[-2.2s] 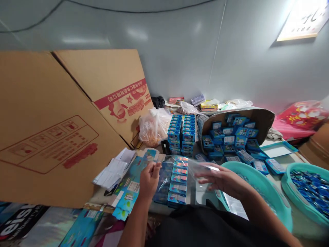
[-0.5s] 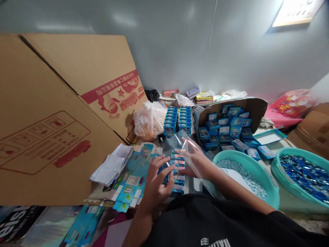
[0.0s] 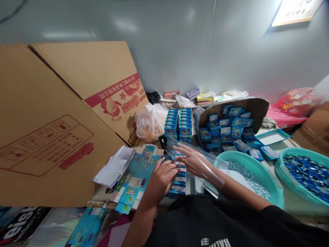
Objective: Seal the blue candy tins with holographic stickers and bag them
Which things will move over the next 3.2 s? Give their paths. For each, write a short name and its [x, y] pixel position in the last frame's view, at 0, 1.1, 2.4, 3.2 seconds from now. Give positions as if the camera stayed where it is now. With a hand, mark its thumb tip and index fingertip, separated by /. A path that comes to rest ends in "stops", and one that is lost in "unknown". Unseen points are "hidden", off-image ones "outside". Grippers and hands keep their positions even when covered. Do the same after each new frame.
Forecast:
clear plastic bag: [198, 167] [193, 155] [175, 168] [151, 175]
left hand: [176, 174]/[182, 172] [172, 176]/[175, 178] [158, 172]/[163, 170] [135, 179]/[137, 175]
right hand: [181, 164]/[174, 163] [181, 153]/[178, 142] [189, 177]/[182, 175] [192, 184]/[188, 192]

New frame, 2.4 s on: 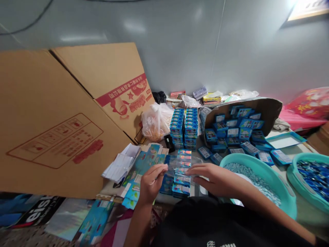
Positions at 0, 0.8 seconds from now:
clear plastic bag: [180, 168] [156, 174]
left hand: [163, 171]/[168, 169] [141, 176]/[143, 173]
right hand: [195, 178]/[187, 176] [196, 185]/[192, 193]

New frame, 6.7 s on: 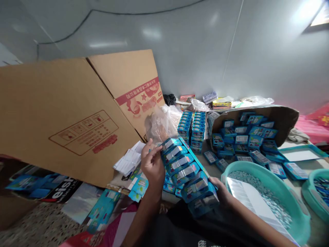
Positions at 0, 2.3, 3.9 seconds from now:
clear plastic bag: [177, 161] [186, 178] [188, 176]
left hand: [159, 149]/[162, 147] [180, 179]/[177, 172] [177, 178]/[177, 176]
right hand: [208, 176]/[196, 183] [195, 174]/[198, 170] [196, 174]/[195, 175]

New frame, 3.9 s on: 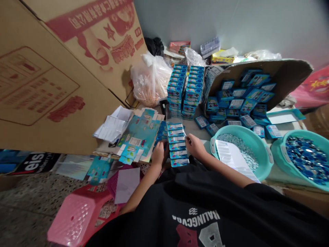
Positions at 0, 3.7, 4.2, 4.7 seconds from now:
clear plastic bag: [177, 142] outside outside outside
tray of blue candy tins: [177, 145] outside outside outside
right hand: [186, 140]/[185, 141] outside outside outside

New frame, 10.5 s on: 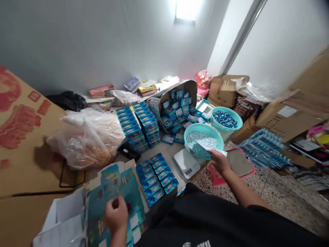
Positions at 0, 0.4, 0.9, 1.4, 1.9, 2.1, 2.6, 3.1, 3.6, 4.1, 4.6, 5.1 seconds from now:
holographic sticker sheet: [210, 146] [159, 152] [152, 166] [147, 171] [168, 188] [166, 183] [159, 187] [157, 199] [154, 202] [154, 200] [154, 203] [154, 196]
left hand: [122, 192]/[122, 192] [172, 170]/[168, 161] [148, 178]/[134, 165] [152, 186]/[152, 175] [162, 183]/[160, 171] [159, 184]/[157, 172] [148, 185]/[146, 173] [144, 183]/[145, 176] [148, 182]/[149, 181] [147, 178]/[151, 178] [146, 182]/[151, 186] [143, 184]/[149, 183]
right hand: [211, 156]/[205, 153] [176, 180]/[167, 180] [178, 163]/[172, 154] [165, 173]/[164, 178] [164, 185]/[165, 182] [168, 185]/[166, 183] [153, 187]/[147, 181] [149, 187]/[147, 173] [149, 190]/[156, 181] [150, 189]/[159, 179] [152, 189]/[161, 179] [150, 179]/[151, 182]

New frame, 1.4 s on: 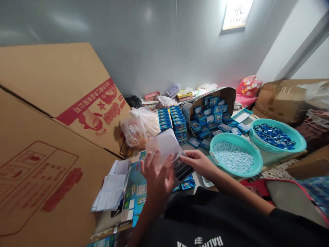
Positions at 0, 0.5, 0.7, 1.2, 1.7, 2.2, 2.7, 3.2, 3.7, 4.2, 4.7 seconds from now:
holographic sticker sheet: [169, 154] [181, 171] [180, 166] [174, 167] [171, 175] stops
left hand: [170, 167]/[171, 157] [177, 166]/[177, 155] [175, 165]/[174, 155] [167, 162]/[167, 153] [165, 159]/[166, 156] [167, 160]/[168, 161] [167, 157]/[170, 160] [166, 159]/[169, 165] [164, 159]/[168, 162] [164, 159]/[166, 164] [162, 163]/[165, 161]
right hand: [180, 158]/[180, 165] [177, 164]/[179, 164] [179, 162]/[179, 164] [170, 162]/[167, 159] [167, 161]/[168, 153] [166, 163]/[173, 161] [168, 163]/[175, 161] [168, 164]/[177, 162] [169, 159]/[169, 162] [168, 162]/[168, 165] [168, 163]/[168, 165]

